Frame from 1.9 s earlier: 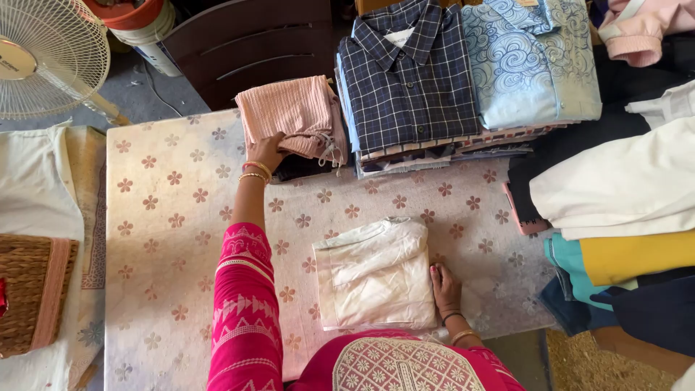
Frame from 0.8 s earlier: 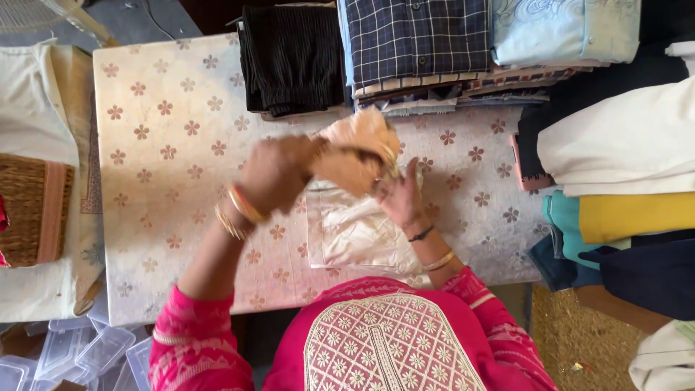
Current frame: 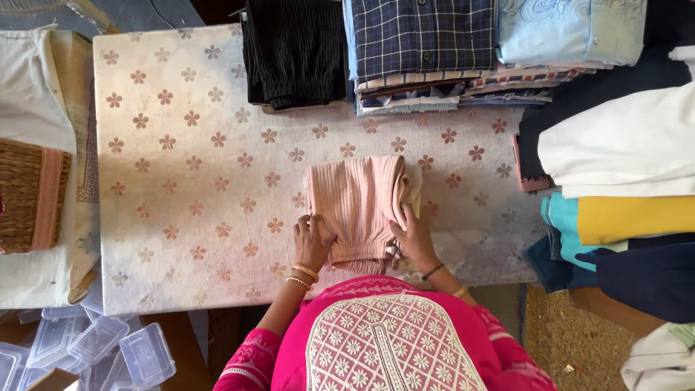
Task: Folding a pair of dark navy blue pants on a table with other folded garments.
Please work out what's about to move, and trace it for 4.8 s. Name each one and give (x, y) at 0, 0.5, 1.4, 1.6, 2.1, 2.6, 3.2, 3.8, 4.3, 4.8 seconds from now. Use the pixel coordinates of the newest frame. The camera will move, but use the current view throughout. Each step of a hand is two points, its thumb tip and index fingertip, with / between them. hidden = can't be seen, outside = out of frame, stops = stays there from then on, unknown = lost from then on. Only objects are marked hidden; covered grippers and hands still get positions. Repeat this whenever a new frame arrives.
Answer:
folded pink ribbed pants: (356, 209) (371, 212) (295, 120) (270, 55) (295, 35) (282, 28) stops
folded white garment: (414, 195) (313, 195) (236, 105) (205, 40) (236, 25) (228, 28) stops
left hand: (335, 237)/(320, 217) (339, 231)/(304, 218) (269, 146)/(247, 129) (246, 86)/(229, 74) (269, 73)/(244, 55) (277, 134)/(258, 121) (344, 34)/(345, 14) (351, 16)/outside (337, 5)/outside (335, 0)/outside
right hand: (388, 222)/(400, 203) (400, 223)/(418, 208) (329, 128)/(330, 96) (310, 65)/(316, 27) (327, 66)/(328, 35) (323, 102)/(332, 71) (395, 181)/(396, 162) (394, 180)/(396, 161) (394, 177)/(396, 159) (394, 174)/(397, 157)

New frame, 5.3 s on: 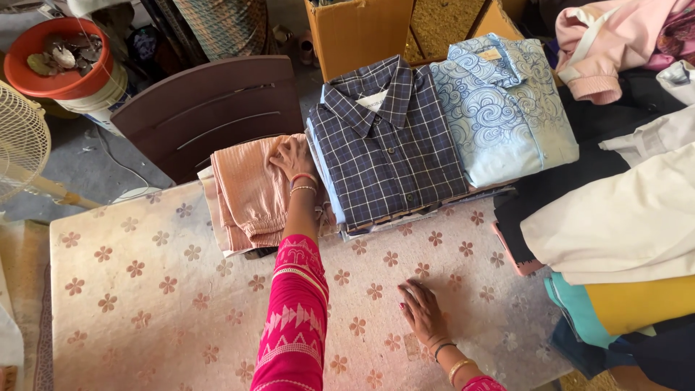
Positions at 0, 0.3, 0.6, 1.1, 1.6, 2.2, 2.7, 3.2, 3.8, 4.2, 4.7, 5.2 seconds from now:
cream pants: (614, 223) (614, 223) (614, 223) (614, 223) (614, 223) (614, 223) (610, 236) (447, 346) (377, 315) (413, 340) (507, 326) (602, 366)
left hand: (304, 152)/(305, 138) (301, 170)/(306, 142) (324, 215)/(322, 185) (386, 368)/(379, 342) outside/(388, 368) outside/(403, 381) outside/(545, 385) outside/(425, 380) (324, 350)/(295, 344) (350, 344)/(337, 321) (468, 302)/(463, 275) (413, 354)/(407, 343)
right hand: (402, 304)/(400, 284) (403, 305)/(399, 285) (404, 307)/(402, 289) (400, 314)/(400, 296) (457, 365)/(451, 350) outside outside outside/(537, 390) outside outside outside outside

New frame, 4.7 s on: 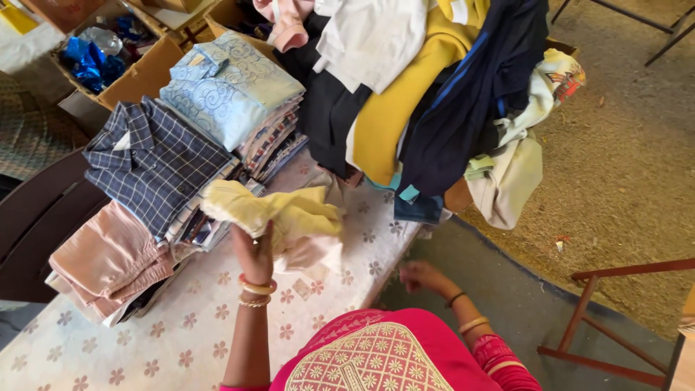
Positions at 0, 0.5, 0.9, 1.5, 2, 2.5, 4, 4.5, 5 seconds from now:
cream pants: (291, 223) (341, 207) (341, 207) (341, 207) (341, 207) (341, 207) (515, 101) (498, 171) (498, 171)
navy pants with blue stripes: (472, 98) (472, 98) (522, 93) (465, 176) (360, 257) (288, 318) (287, 342) (270, 331) (265, 332)
left hand: (267, 225)/(245, 208) (307, 299)/(302, 295) (332, 289)/(319, 274) (312, 290)/(316, 273) outside outside (289, 355)/(264, 355) (217, 323)/(211, 322) (295, 371)/(282, 367)
right hand: (404, 274)/(404, 280) (483, 132)/(506, 116) (453, 161)/(453, 163) (400, 246)/(395, 247) (398, 256)/(392, 255) (326, 289)/(318, 288) (526, 53)/(541, 56) (362, 280)/(350, 256) (353, 314)/(331, 303)

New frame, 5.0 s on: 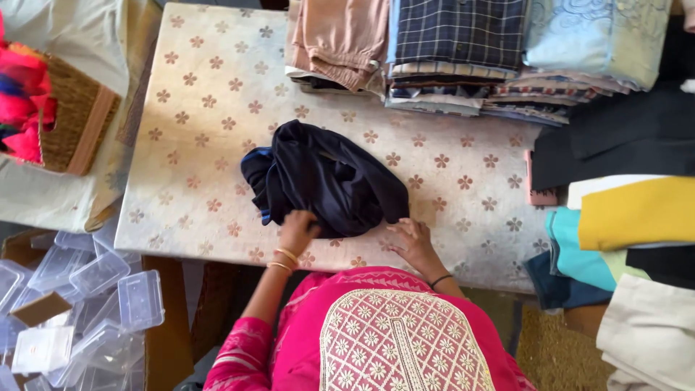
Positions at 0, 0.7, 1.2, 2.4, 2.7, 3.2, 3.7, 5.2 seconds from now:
navy pants with blue stripes: (328, 182) (348, 197) (356, 205) (358, 177) (361, 177) (364, 184) (360, 199) (310, 168)
left hand: (317, 228)/(313, 215) (325, 223)/(322, 218) (296, 215)/(292, 198) (257, 152)/(246, 140) (322, 212)/(328, 190) (281, 168)/(282, 175) (309, 191)/(297, 171) (304, 190)/(311, 162)
right hand: (391, 250)/(389, 226) (447, 198)/(441, 200) (425, 232)/(444, 218) (469, 200)/(483, 186) (416, 233)/(428, 206) (481, 194)/(484, 185) (446, 194)/(449, 189) (376, 223)/(377, 213)

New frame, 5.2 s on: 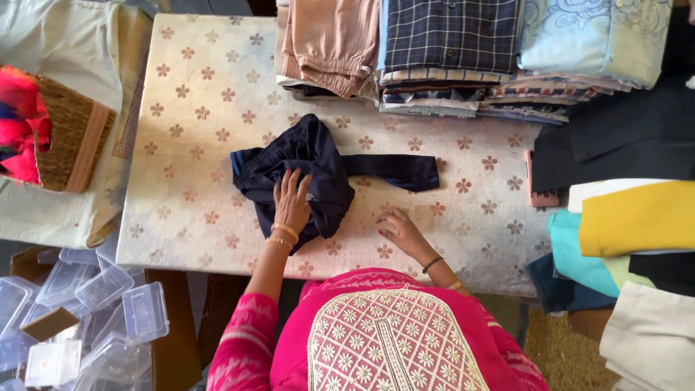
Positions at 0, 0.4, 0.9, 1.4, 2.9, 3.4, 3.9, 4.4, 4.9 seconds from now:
navy pants with blue stripes: (309, 179) (303, 177) (320, 206) (306, 83) (308, 203) (304, 200) (314, 209) (317, 213) (316, 217)
left hand: (304, 203)/(309, 175) (319, 202)/(321, 191) (270, 163)/(283, 159) (170, 31)/(166, 5) (236, 217)/(233, 205) (294, 179)/(288, 174) (300, 215)/(296, 216) (273, 176)/(254, 143) (266, 267)/(270, 256)
right hand: (378, 233)/(379, 222) (353, 213)/(352, 193) (388, 225)/(381, 202) (518, 149)/(524, 142) (484, 240)/(502, 231) (481, 229)/(489, 220) (372, 207)/(372, 195) (353, 234)/(349, 224) (336, 178)/(337, 168)

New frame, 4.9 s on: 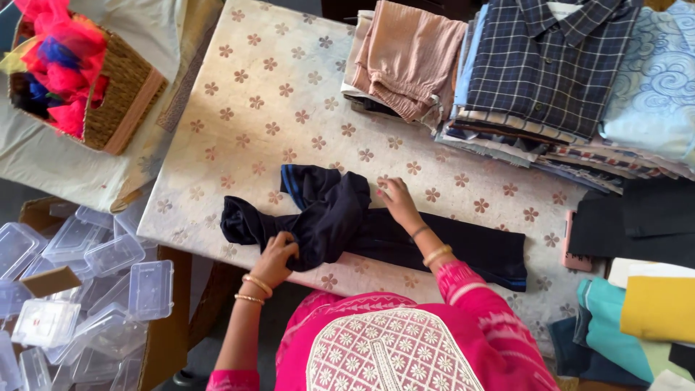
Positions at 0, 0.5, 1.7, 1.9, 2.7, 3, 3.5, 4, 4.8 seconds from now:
navy pants with blue stripes: (347, 226) (346, 222) (337, 197) (351, 202) (359, 201) (367, 198) (359, 199) (364, 199) (366, 204)
left hand: (289, 265)/(296, 256) (247, 247)/(258, 233) (194, 131)/(177, 103) (215, 176)/(212, 154) (332, 228)/(339, 218) (411, 254)/(416, 246) (436, 257)/(443, 255) (449, 261)/(464, 252) (487, 267)/(488, 262)
right hand: (376, 192)/(378, 181) (360, 191)/(360, 183) (509, 227)/(506, 217) (481, 262)/(482, 251) (513, 279)/(516, 266) (506, 276)/(519, 265) (494, 284)/(496, 274) (496, 277)/(500, 269) (504, 268)/(507, 260)

